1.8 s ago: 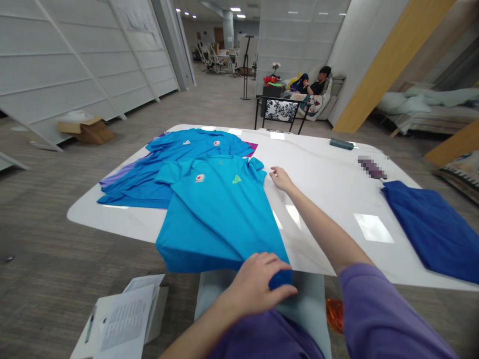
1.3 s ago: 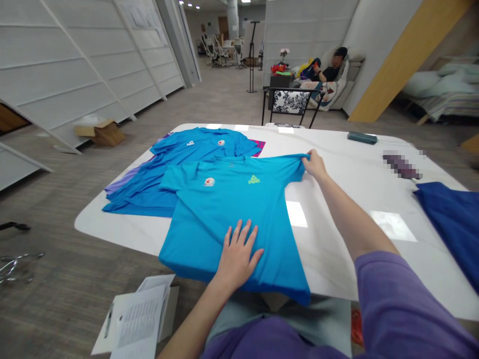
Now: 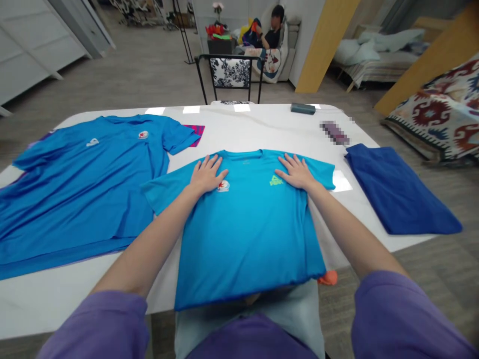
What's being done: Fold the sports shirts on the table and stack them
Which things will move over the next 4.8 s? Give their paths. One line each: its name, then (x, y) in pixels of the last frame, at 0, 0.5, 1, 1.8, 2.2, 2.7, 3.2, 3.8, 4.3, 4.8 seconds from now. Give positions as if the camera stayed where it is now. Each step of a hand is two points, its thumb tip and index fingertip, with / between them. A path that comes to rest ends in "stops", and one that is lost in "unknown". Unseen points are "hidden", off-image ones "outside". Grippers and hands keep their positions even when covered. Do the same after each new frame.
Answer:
turquoise sports shirt with white back print: (249, 219) (259, 177) (266, 181) (268, 199) (270, 208) (267, 198) (274, 197) (282, 198) (295, 195) (291, 196)
left hand: (228, 170)/(223, 158) (242, 128)/(236, 118) (227, 247)/(234, 229) (208, 285)/(211, 279) (171, 209)/(171, 202) (187, 154)/(179, 154) (195, 122)/(187, 116) (188, 128)/(181, 118) (239, 101)/(237, 97) (243, 124)/(240, 121)
right hand: (275, 172)/(278, 159) (282, 133)/(283, 122) (333, 236)/(329, 220) (370, 257)/(364, 251) (291, 285)/(285, 272) (200, 305)/(203, 292) (196, 309)/(207, 284) (223, 295)/(217, 292) (286, 265)/(283, 262) (302, 262)/(301, 246)

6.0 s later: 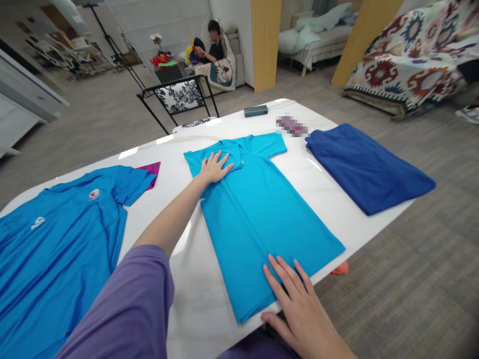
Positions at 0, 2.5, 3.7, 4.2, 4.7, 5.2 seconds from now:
turquoise sports shirt with white back print: (258, 211) (241, 212) (235, 230) (230, 303) outside (224, 224)
left hand: (233, 166)/(229, 155) (228, 138)/(223, 139) (263, 337)/(260, 294) outside outside/(164, 329) (214, 202)/(210, 187)
right hand: (265, 311)/(262, 269) (285, 273)/(283, 258) (284, 284)/(278, 258) (323, 335)/(299, 338) (284, 297)/(280, 284) (229, 191)/(231, 176)

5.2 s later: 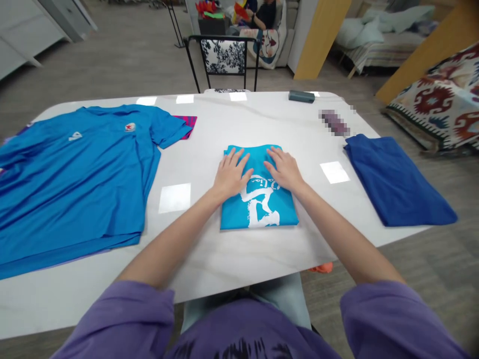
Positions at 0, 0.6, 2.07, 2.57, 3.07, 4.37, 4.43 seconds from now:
turquoise sports shirt with white back print: (258, 189) (257, 187) (411, 184) (388, 171) stops
blue sports shirt with white PEAK logo: (75, 182) (75, 182) (75, 182) (75, 182) (107, 179) (120, 182) (123, 181)
left hand: (250, 169)/(247, 154) (235, 163)/(228, 159) (353, 173)/(356, 157) (172, 239)/(161, 224) (134, 238)/(130, 228) (68, 280)/(69, 281) (74, 290)/(65, 294)
right hand: (266, 163)/(268, 151) (273, 161)/(279, 157) (388, 167)/(390, 154) unknown

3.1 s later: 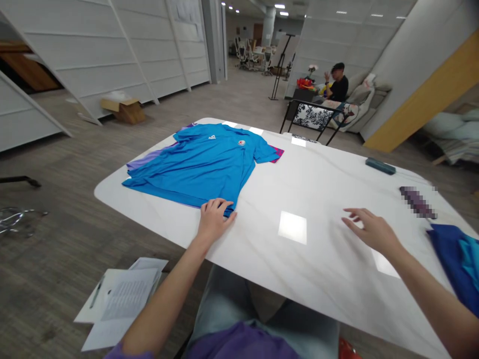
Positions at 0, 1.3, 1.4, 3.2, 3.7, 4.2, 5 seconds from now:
blue sports shirt with white PEAK logo: (204, 167) (205, 169) (207, 169) (344, 226) (326, 237) (312, 246) (321, 227)
left hand: (234, 212)/(233, 205) (219, 215)/(218, 217) (223, 222)/(223, 222) (374, 103)/(356, 90) unknown

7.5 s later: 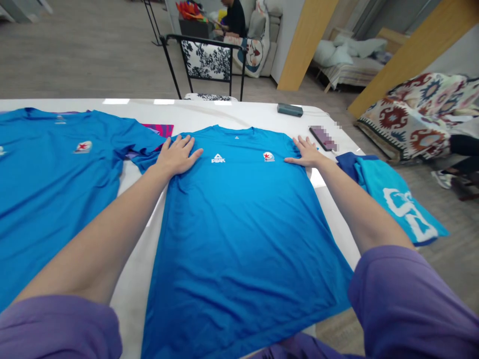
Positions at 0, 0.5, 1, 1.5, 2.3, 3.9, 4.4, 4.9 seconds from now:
blue sports shirt with white PEAK logo: (243, 229) (246, 236) (253, 244) (257, 233) (263, 226) (268, 225) (271, 221) (276, 223)
left hand: (202, 151)/(195, 138) (193, 335)/(187, 292) (157, 303)/(161, 261) unknown
right hand: (285, 161)/(292, 138) (321, 286)/(327, 255) (314, 330)/(317, 290) outside outside (211, 138)/(215, 137) (226, 125)/(232, 127) (259, 144)/(261, 140)

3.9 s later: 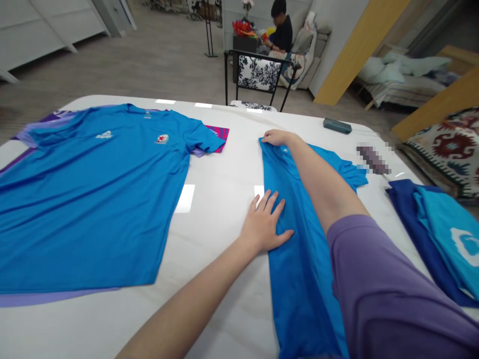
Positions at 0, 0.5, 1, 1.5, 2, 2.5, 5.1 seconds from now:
blue sports shirt with white PEAK logo: (307, 239) (310, 236) (315, 238) (319, 239) (335, 252) (329, 247) (290, 239)
left hand: (294, 232)/(286, 201) (294, 232)/(285, 201) (294, 232)/(285, 202) (295, 234)/(285, 202) (301, 237)/(291, 211) (314, 254)/(299, 220) (311, 145)/(306, 143)
right hand: (262, 145)/(264, 144) (279, 135)/(282, 137) (309, 157)/(309, 153) (317, 293)/(314, 258) outside outside/(413, 340) (352, 310)/(346, 287)

